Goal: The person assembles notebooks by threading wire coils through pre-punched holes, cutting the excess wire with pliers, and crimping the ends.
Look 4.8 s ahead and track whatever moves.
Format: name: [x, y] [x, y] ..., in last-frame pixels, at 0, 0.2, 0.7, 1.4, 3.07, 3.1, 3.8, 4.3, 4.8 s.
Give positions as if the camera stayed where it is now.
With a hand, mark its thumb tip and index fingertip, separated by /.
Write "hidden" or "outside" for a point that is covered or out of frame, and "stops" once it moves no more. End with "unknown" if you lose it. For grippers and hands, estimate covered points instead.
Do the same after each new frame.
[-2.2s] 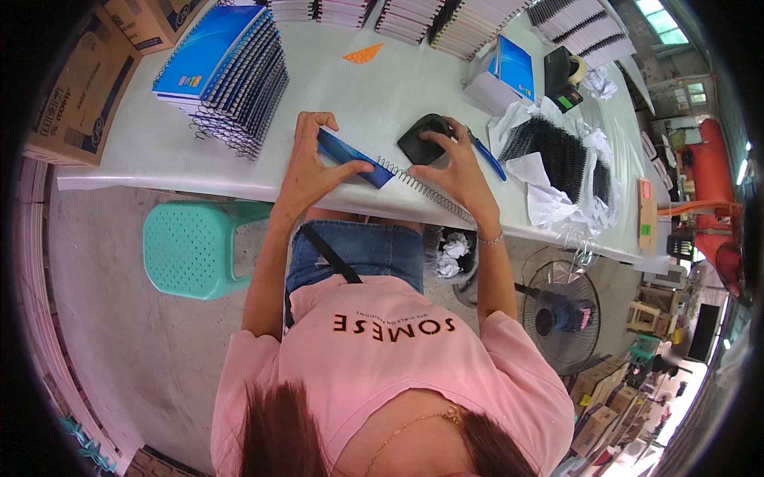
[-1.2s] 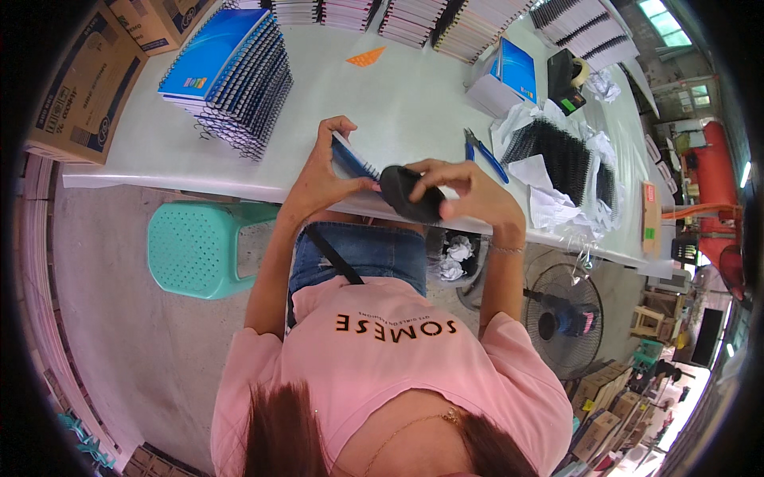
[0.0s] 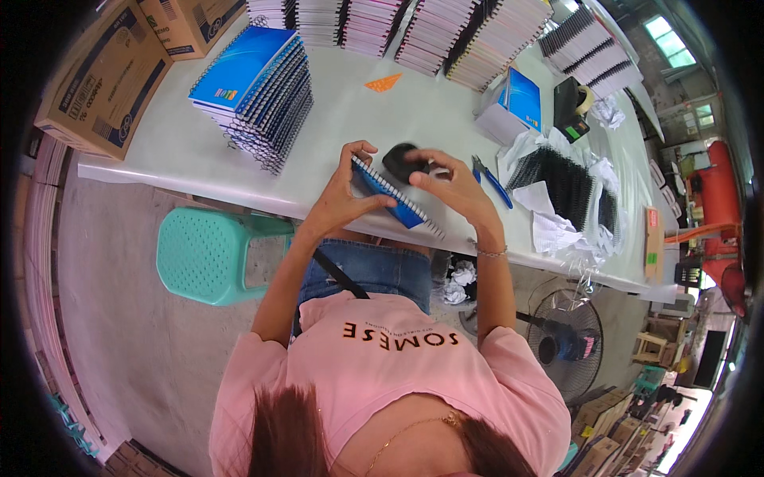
black rubber pad: [405, 162] [415, 145] stops
blue-handled pliers: [487, 178] [487, 178] [496, 179] [367, 198] [483, 179] [484, 179] [487, 184] stops
blue notebook: [388, 193] [395, 175] [398, 174] [399, 173] [246, 68] [247, 70] [249, 61] stops
blue notebook: hidden hidden hidden hidden hidden hidden [523, 98] [530, 104] [496, 127]
black wire coil: [399, 196] [404, 165] [410, 167] [410, 163] [269, 68] [271, 70] hidden hidden hidden
left hand: [393, 203]/[372, 149] [388, 174]/[365, 146] [375, 169]/[372, 157] [354, 175]/[371, 157] [302, 21]/[313, 16] [297, 24]/[309, 13] [272, 32]/[277, 10] [447, 154]/[465, 123] [480, 115]/[480, 108]
right hand: [415, 181]/[416, 165] [451, 172]/[470, 149] [475, 186]/[495, 164] [366, 216]/[376, 185] [476, 182]/[483, 171] [476, 183]/[483, 171] [540, 115]/[544, 115] [538, 114]/[539, 118] [539, 155]/[545, 148]

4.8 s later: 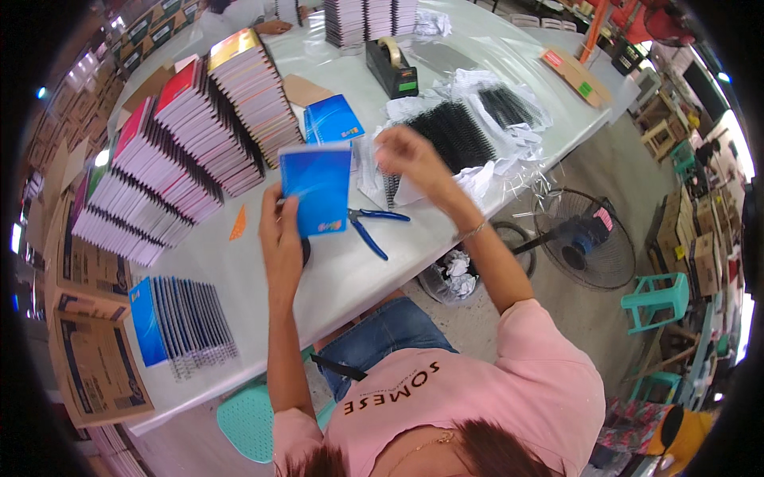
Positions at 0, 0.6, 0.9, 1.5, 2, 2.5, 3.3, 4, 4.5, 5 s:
black rubber pad: [304, 252] [304, 252] [304, 252] [304, 252] [304, 252] [304, 252] [304, 252] [316, 273] [323, 273] [325, 253]
blue notebook: [316, 190] [287, 308] [293, 301] [287, 299] [287, 301] [286, 300] [283, 301] [288, 305] [294, 305] [297, 300]
black wire coil: hidden hidden hidden [351, 252] [346, 258] [343, 260] [340, 273] [345, 297] [349, 288] [338, 289]
left hand: [293, 199]/[294, 188] [277, 314]/[278, 300] [309, 298]/[287, 290] [321, 279]/[292, 283] [322, 280]/[297, 282] [319, 279]/[295, 280] [307, 290]/[263, 290] [312, 302]/[265, 292] [311, 302]/[270, 289] [312, 301]/[272, 285]
right hand: [383, 154]/[385, 142] [496, 111]/[495, 107] [508, 94]/[505, 86] [342, 265]/[336, 254] [324, 278]/[319, 266] [325, 278]/[318, 270] [315, 285]/[312, 272] [335, 285]/[333, 279] [330, 282]/[332, 269] [335, 273]/[335, 254]

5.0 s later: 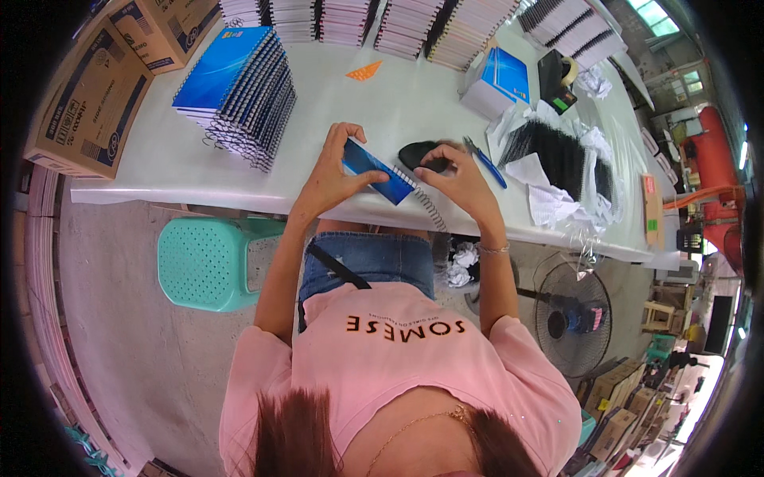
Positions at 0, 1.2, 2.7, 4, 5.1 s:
black rubber pad: [423, 156] [406, 165] [421, 192] [397, 164] [410, 122]
blue-handled pliers: [482, 159] [482, 159] [482, 159] [482, 159] [498, 185]
blue notebook: [377, 172] [378, 178] [386, 190] [390, 192] [395, 171]
black wire coil: [418, 192] [410, 196] [406, 199] [398, 191] [407, 158]
left hand: [385, 184]/[361, 142] [385, 189]/[363, 149] [390, 202]/[372, 154] [385, 200]/[382, 147] [375, 162]/[367, 152]
right hand: [420, 178]/[430, 164] [421, 191]/[424, 185] [423, 193]/[421, 188] [401, 196]/[392, 175] [495, 167]/[506, 151]

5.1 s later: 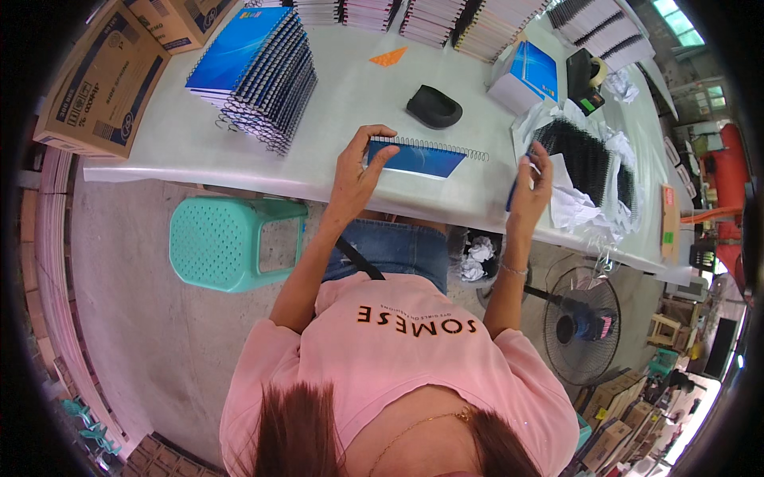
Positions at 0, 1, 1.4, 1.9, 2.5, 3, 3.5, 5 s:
blue-handled pliers: [522, 179] [387, 193] [403, 211] [500, 158] [507, 167] stops
blue notebook: [415, 157] [419, 158] [416, 153] [255, 22] [242, 45] stops
blue notebook: [540, 69] [540, 69] [540, 69] [540, 69] [540, 69] [540, 70] [503, 89] [392, 150]
black wire coil: [429, 145] [427, 147] [423, 140] [201, 13] [215, 34] [217, 29] hidden hidden
left hand: [395, 147]/[387, 137] [379, 165]/[395, 144] [379, 167]/[391, 143] [214, 24]/[198, 18] [202, 53]/[198, 56] [216, 41]/[186, 40] [478, 85]/[468, 65] [425, 167]/[397, 146]
right hand: [519, 160]/[531, 145] [382, 201]/[391, 172] [401, 190]/[389, 179] [490, 154]/[496, 140] [543, 122]/[546, 112] [540, 81]/[539, 88] [497, 129]/[506, 117] [606, 163]/[602, 142]

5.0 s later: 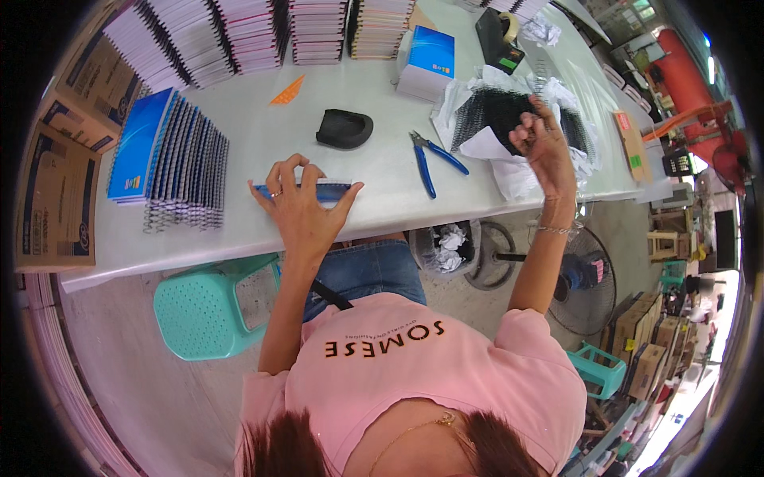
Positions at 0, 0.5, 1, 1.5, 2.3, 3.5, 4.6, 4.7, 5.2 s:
blue notebook: [308, 192] [307, 191] [307, 190] [307, 188] [305, 190] [305, 191] [301, 190] [297, 190] [296, 206]
black wire coil: [538, 101] [424, 167] [397, 175] [392, 177] [391, 178] [391, 174] [383, 170] [377, 166] [372, 204]
left hand: [354, 189]/[320, 180] [354, 186]/[326, 176] [352, 186]/[326, 172] [354, 185]/[324, 169] [358, 186]/[323, 169] [358, 185]/[322, 173] [337, 178]/[312, 164] [322, 175]/[283, 159] [319, 205]/[283, 185]
right hand: [539, 119]/[529, 99] [418, 147]/[401, 140] [375, 181]/[370, 164] [373, 179]/[367, 171] [372, 184]/[369, 169] [366, 172]/[361, 166] [354, 169]/[356, 166] [352, 170]/[355, 166] [346, 161]/[354, 137]

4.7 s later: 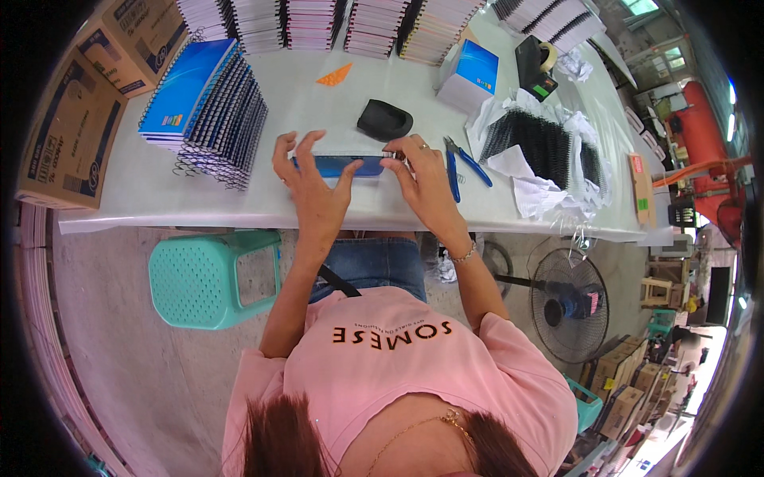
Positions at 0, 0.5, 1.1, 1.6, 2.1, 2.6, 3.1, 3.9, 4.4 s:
black rubber pad: [384, 120] [381, 126] [399, 183] [391, 179] [386, 168] [378, 171] [367, 172] [358, 145] [358, 145]
blue-handled pliers: [461, 162] [461, 162] [461, 162] [461, 162] [461, 162] [461, 162] [461, 162] [451, 158] [393, 189]
blue notebook: [339, 166] [334, 183] [338, 184] [342, 183] [345, 183] [349, 181] [355, 185] [365, 170] [361, 174]
black wire coil: [412, 161] [400, 196] [402, 207] [382, 201] [390, 196] [382, 195] [375, 192] [374, 158] [373, 161]
left hand: [358, 160]/[325, 135] [348, 189]/[317, 161] [357, 196]/[322, 159] [360, 193]/[328, 153] [359, 195]/[325, 140] [355, 190]/[328, 135] [358, 196]/[339, 144] [351, 168]/[339, 151] [345, 170]/[345, 156]
right hand: [388, 160]/[390, 158] [379, 152]/[390, 131] [415, 202]/[410, 189] [400, 198]/[402, 185] [395, 194]/[389, 177] [394, 183]/[386, 169] [384, 185]/[375, 173] [436, 164]/[452, 138] [394, 199]/[404, 167]

